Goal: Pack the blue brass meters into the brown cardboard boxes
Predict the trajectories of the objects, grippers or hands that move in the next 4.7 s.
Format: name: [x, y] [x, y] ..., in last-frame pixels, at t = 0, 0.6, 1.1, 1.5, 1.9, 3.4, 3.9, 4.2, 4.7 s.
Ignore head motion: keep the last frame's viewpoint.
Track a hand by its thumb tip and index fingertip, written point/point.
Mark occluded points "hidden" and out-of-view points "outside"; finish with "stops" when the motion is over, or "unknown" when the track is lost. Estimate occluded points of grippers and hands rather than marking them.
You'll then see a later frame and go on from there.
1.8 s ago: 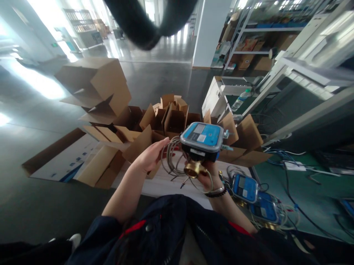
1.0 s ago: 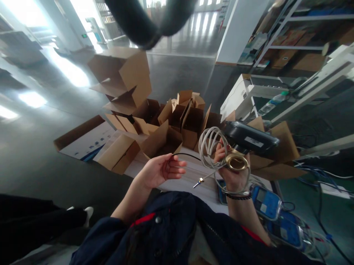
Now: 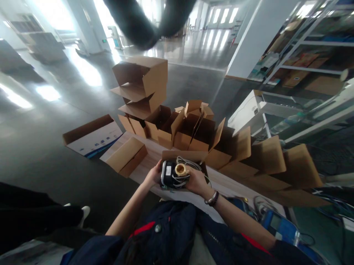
blue brass meter with cable: [175, 174] [178, 170] [179, 175] [181, 174] [179, 175] [184, 171] hidden hidden hidden
brown cardboard box: [185, 166] [186, 164] [189, 169] [188, 168] [188, 169] [185, 167] [188, 176] stops
left hand: [165, 172]/[164, 160] [165, 173]/[165, 158] [168, 172]/[167, 159] [167, 172]/[166, 159] [168, 172]/[167, 159] [171, 165]/[166, 157] [180, 188]/[181, 167] [184, 177]/[186, 167] [186, 187]/[186, 175]
right hand: [181, 180]/[178, 173] [184, 172]/[181, 173] [186, 171]/[186, 168] [196, 167]/[198, 159] [188, 174]/[182, 165] [195, 170]/[197, 156] [201, 185]/[192, 165] [196, 185]/[184, 165] [196, 184]/[188, 173]

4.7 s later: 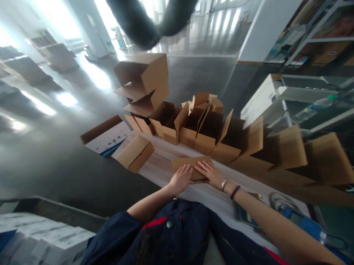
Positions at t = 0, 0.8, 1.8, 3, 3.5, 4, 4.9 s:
blue brass meter with cable: [331, 264] [331, 264] [331, 264] [331, 264] [334, 252] outside outside
brown cardboard box: [192, 169] [191, 164] [144, 170] [173, 157] hidden hidden hidden
brown cardboard box: [288, 158] [288, 158] [288, 158] [302, 188] [227, 167] [186, 156] [186, 156]
left hand: [191, 182]/[192, 170] [175, 183]/[183, 178] [165, 164]/[166, 155] [221, 182]/[222, 164] unknown
right hand: [202, 179]/[194, 168] [217, 179]/[203, 174] [180, 167]/[176, 159] [274, 213]/[267, 210] [334, 237]/outside outside outside

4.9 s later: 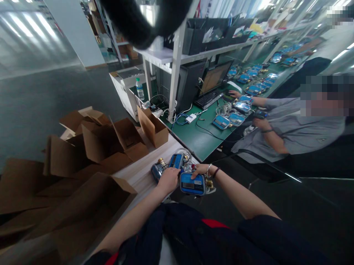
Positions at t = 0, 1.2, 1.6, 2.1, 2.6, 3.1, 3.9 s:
blue brass meter with cable: [193, 184] [190, 189] [192, 190] [196, 191] [179, 190] [163, 206] [162, 219]
left hand: [177, 176]/[181, 171] [186, 172]/[189, 173] [187, 173]/[189, 175] [182, 158]/[182, 161] [176, 183]/[180, 184] [159, 198]/[164, 198] [159, 224]/[161, 205]
right hand: [192, 180]/[192, 177] [189, 185]/[192, 181] [191, 185]/[194, 182] [199, 184]/[193, 182] [183, 167]/[187, 173] [180, 148]/[182, 151] [177, 184]/[182, 175]

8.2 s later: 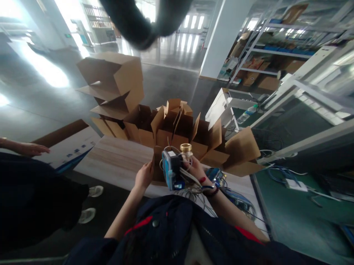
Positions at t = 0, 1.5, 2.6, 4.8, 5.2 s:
blue brass meter with cable: [238, 200] [238, 200] hidden [250, 159] [263, 155]
brown cardboard box: [161, 165] [91, 150] stops
brown cardboard box: [242, 152] [247, 150] [175, 169] [185, 160] [185, 160]
left hand: [152, 167]/[154, 163] [158, 151]/[156, 145] [160, 158]/[158, 158] [208, 170]/[209, 161] [214, 216]/[215, 209]

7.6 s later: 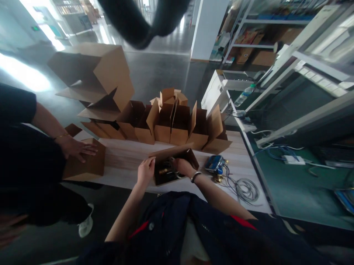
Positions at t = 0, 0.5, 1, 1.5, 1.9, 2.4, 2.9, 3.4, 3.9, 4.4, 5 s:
brown cardboard box: [174, 163] [172, 164] [176, 170] [174, 170] [175, 168] [175, 169] [174, 167] [165, 171] [136, 168] stops
brown cardboard box: [217, 132] [217, 132] [217, 132] [217, 132] [217, 132] [217, 132] [217, 132] [217, 132] [219, 132] [204, 157] [175, 162]
left hand: [153, 161]/[156, 160] [156, 166]/[151, 160] [156, 169]/[159, 167] [172, 190]/[170, 164] [171, 180]/[172, 165] [171, 183]/[172, 172] [163, 185]/[166, 177] [172, 183]/[172, 171] [156, 155]/[153, 148] [204, 173]/[207, 157] [154, 155]/[143, 143]
right hand: [174, 162]/[173, 165] [187, 162]/[187, 150] [187, 161]/[183, 161] [184, 186]/[172, 163] [181, 178]/[172, 164] [182, 178]/[173, 171] [185, 181]/[176, 173] [179, 171]/[177, 161] [226, 143]/[225, 141] [197, 184]/[192, 179] [226, 165]/[225, 170]

